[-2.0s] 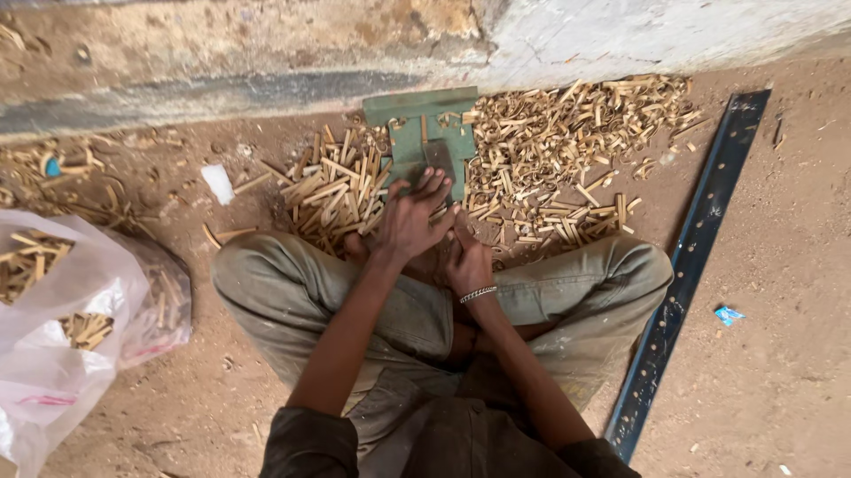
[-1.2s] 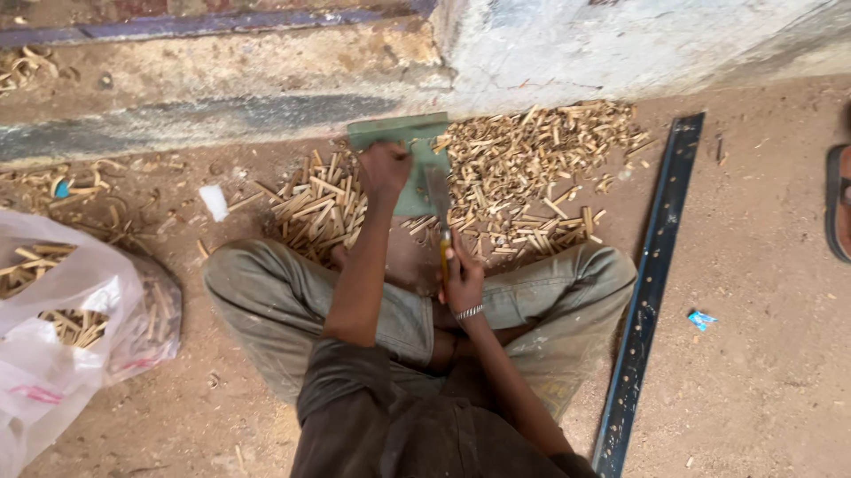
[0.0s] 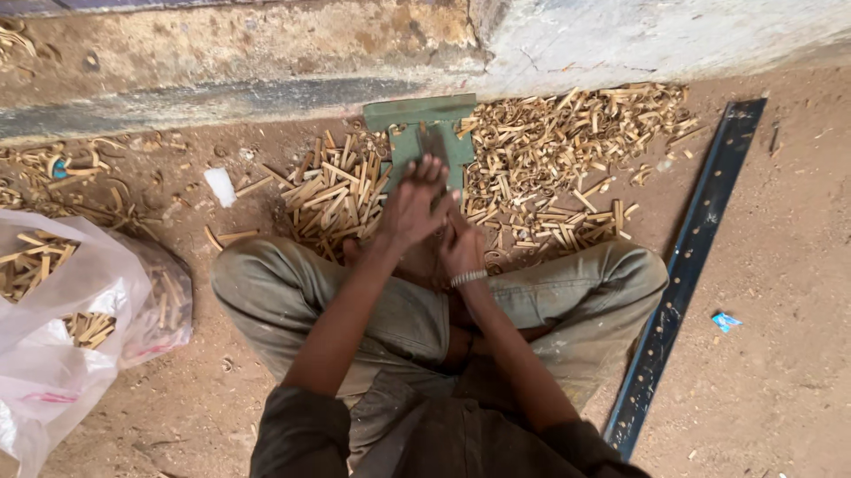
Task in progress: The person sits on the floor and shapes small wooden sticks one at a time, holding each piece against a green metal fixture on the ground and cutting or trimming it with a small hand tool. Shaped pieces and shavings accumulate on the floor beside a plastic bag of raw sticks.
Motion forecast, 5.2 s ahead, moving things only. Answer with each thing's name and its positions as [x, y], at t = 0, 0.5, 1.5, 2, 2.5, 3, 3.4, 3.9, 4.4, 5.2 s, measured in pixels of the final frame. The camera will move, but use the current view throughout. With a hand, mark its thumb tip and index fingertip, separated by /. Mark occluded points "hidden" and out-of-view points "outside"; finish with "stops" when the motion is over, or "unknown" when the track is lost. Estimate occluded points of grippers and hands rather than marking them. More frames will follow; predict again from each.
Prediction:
chisel with yellow handle: [443, 189] [438, 199] [452, 212] [417, 207] [410, 208] [418, 207] [442, 200] [425, 201] [431, 171] [449, 190]
left hand: [454, 195]/[440, 171] [446, 191]/[438, 170] [415, 125]/[407, 123] [362, 195]/[358, 175] [502, 223]/[505, 223] [390, 126]/[377, 128] [389, 113]/[382, 134] [429, 199]/[423, 171] [434, 158]/[433, 138] [406, 112]/[404, 116]
right hand: [446, 219]/[446, 205] [447, 223]/[451, 197] [452, 243]/[458, 217] [414, 236]/[423, 208] [406, 234]/[415, 215] [418, 232]/[427, 204] [443, 233]/[452, 206] [430, 232]/[435, 202] [428, 192]/[425, 177] [451, 218]/[456, 191]

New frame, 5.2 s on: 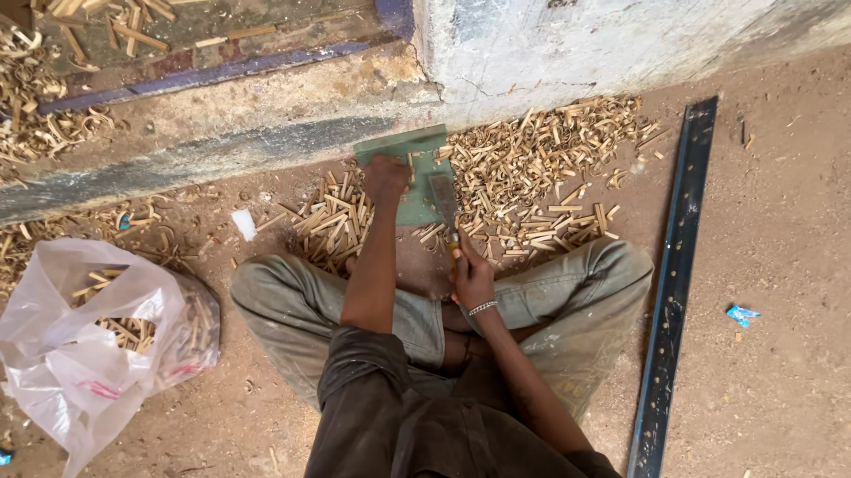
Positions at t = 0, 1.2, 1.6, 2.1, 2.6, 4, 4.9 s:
chisel with yellow handle: [452, 227] [441, 217] [442, 217] [435, 240] [431, 240] [442, 237] [451, 218]
left hand: [409, 167]/[407, 170] [445, 208]/[435, 189] [398, 170]/[389, 151] [344, 221]/[334, 221] [512, 250]/[520, 249] [448, 229]/[442, 214] [419, 195]/[424, 179]
right hand: [456, 252]/[459, 228] [444, 242]/[444, 224] [447, 237]/[449, 215] [439, 264]/[441, 238] [429, 255]/[440, 227] [456, 265]/[453, 233] [463, 231]/[460, 210]

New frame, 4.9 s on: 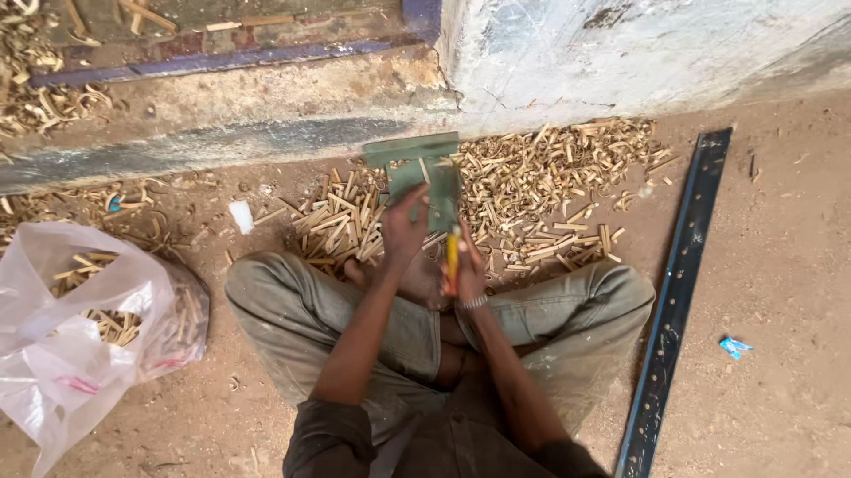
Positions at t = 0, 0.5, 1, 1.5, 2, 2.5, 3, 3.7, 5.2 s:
chisel with yellow handle: [452, 223] [474, 237] [432, 245] [430, 244] [443, 243] [434, 246] [437, 254] [436, 247] [465, 243]
left hand: [422, 198]/[429, 181] [429, 174]/[431, 169] [517, 246]/[525, 237] [517, 251]/[520, 245] [417, 166]/[413, 165] [442, 231]/[436, 212] [440, 238]/[442, 221] [441, 241]/[441, 215] [414, 169]/[408, 165]
right hand: [463, 238]/[462, 215] [477, 257]/[479, 235] [435, 268]/[437, 249] [440, 258]/[449, 230] [448, 265]/[449, 240] [440, 271]/[446, 239] [441, 283]/[444, 259] [433, 276]/[440, 252] [460, 270]/[469, 245]

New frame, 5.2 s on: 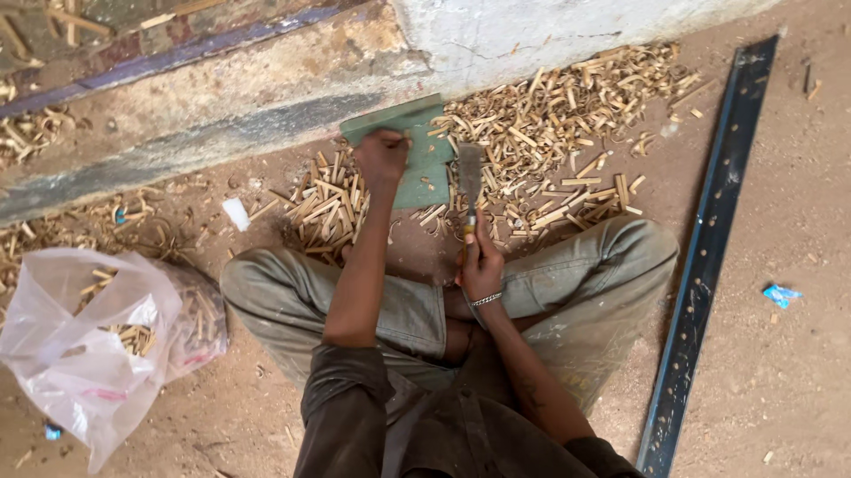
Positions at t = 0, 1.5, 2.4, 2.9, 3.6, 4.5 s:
chisel with yellow handle: [471, 207] [436, 180] [440, 210] [443, 208] [443, 211] [449, 199]
left hand: [411, 134]/[403, 130] [420, 153]/[426, 140] [414, 180]/[421, 164] [445, 206]/[445, 186] [447, 205]/[447, 185] [406, 134]/[405, 134]
right hand: [468, 236]/[476, 208] [435, 198]/[437, 169] [449, 238]/[448, 209] [452, 241]/[453, 217] [452, 240]/[454, 212] [457, 224]/[459, 198]

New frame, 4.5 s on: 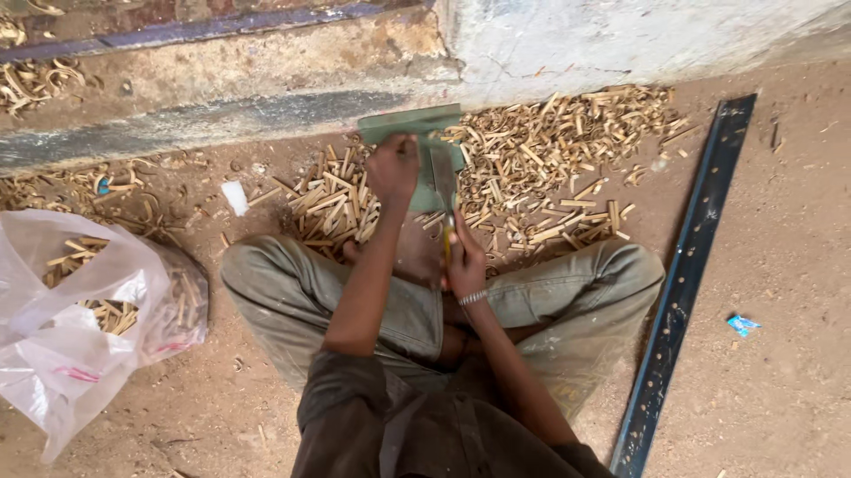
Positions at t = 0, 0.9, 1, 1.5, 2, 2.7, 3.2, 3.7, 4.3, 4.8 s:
chisel with yellow handle: [447, 208] [440, 216] [434, 221] [431, 222] [429, 219] [465, 211] [445, 218] [442, 222] [440, 198] [464, 199]
small wooden stick: hidden hidden hidden hidden [533, 240] [412, 156] [417, 144] stops
left hand: [410, 141]/[409, 141] [347, 206]/[345, 196] [322, 207]/[309, 204] [526, 236]/[528, 225] [519, 246]/[518, 233] [420, 155]/[407, 145] [405, 161]/[410, 151] [443, 214]/[441, 195] [435, 193]/[438, 171] [418, 149]/[418, 141]
right hand: [453, 233]/[457, 208] [443, 246]/[446, 223] [434, 251]/[431, 236] [425, 255]/[427, 229] [428, 244]/[435, 214] [463, 239]/[472, 213] [453, 246]/[459, 216] [450, 253]/[449, 224] [443, 235]/[445, 201] [468, 223]/[473, 196]

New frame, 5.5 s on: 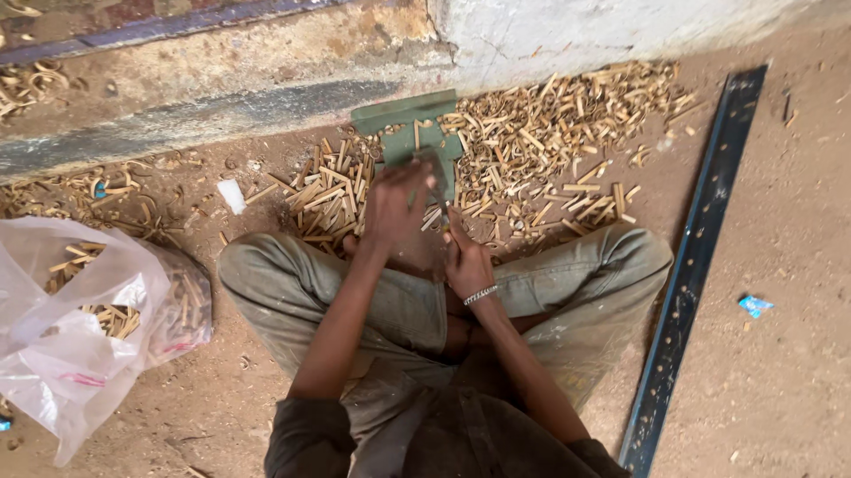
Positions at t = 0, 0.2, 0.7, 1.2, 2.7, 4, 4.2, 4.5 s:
chisel with yellow handle: [443, 207] [435, 215] [439, 205] [441, 170] [464, 201] [440, 215] [440, 212] [437, 227]
left hand: [422, 180]/[427, 175] [435, 202]/[430, 189] [437, 200]/[433, 182] [412, 150]/[415, 133] [409, 225]/[409, 216] [434, 204]/[432, 189] [438, 210]/[438, 189] [444, 218]/[441, 196]
right hand: [452, 235]/[451, 202] [447, 244]/[445, 207] [445, 233]/[445, 206] [445, 188]/[449, 167] [465, 233]/[473, 204] [445, 243]/[444, 210] [446, 241]/[450, 211] [444, 261]/[449, 234]

